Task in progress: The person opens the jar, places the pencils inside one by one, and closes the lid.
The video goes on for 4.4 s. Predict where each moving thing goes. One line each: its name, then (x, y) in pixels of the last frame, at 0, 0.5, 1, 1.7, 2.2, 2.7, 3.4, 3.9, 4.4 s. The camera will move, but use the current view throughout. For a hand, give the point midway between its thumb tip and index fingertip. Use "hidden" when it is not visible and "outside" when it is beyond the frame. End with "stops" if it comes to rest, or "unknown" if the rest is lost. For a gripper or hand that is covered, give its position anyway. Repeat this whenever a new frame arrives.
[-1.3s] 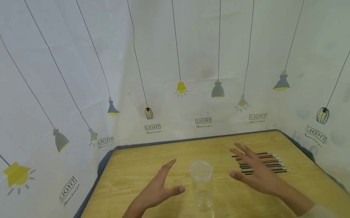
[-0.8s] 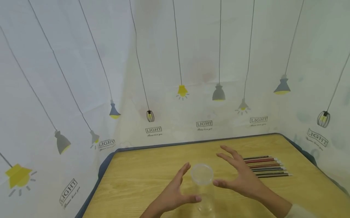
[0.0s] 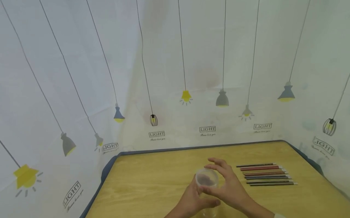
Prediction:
right hand: (201, 174) (202, 175) (206, 173) (205, 173) (207, 173) (207, 172) (206, 173) (208, 170) (207, 172)

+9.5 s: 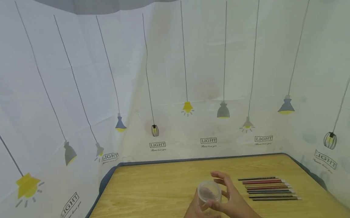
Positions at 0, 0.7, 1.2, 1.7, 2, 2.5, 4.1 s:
translucent round jar lid: (209, 191) (209, 191) (209, 191) (210, 190) (215, 186) (246, 184) hidden
right hand: (208, 181) (207, 180) (207, 184) (206, 183) (212, 178) (240, 176) (313, 211)

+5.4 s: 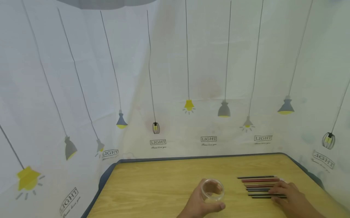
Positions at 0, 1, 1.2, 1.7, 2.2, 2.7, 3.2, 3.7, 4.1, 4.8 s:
black pencil with white tip: (273, 197) (273, 199) (273, 199) (272, 199) (273, 199) (273, 199) (273, 199) (268, 188) (265, 188) (257, 184)
right hand: (266, 193) (260, 194) (259, 195) (256, 195) (258, 194) (258, 194) (259, 194) (258, 185) (254, 182) (245, 177)

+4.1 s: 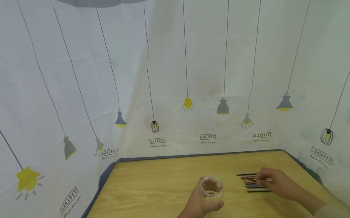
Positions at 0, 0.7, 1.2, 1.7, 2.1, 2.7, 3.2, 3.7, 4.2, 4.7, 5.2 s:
black pencil with white tip: (264, 185) (256, 181) (252, 180) (246, 178) (241, 175) (233, 169) (225, 165) (218, 162) (212, 161) (207, 161) (205, 164)
right hand: (253, 179) (245, 174) (241, 171) (236, 169) (232, 165) (227, 159) (220, 157) (215, 154) (209, 152) (205, 152) (204, 154)

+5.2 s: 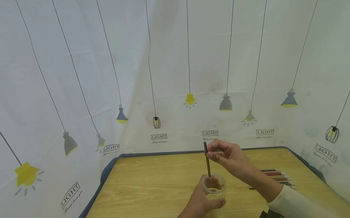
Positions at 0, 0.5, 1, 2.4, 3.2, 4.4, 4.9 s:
black pencil with white tip: (208, 162) (207, 173) (217, 193) stops
right hand: (207, 152) (206, 154) (209, 149) (227, 156) (242, 165) (262, 178) (262, 180)

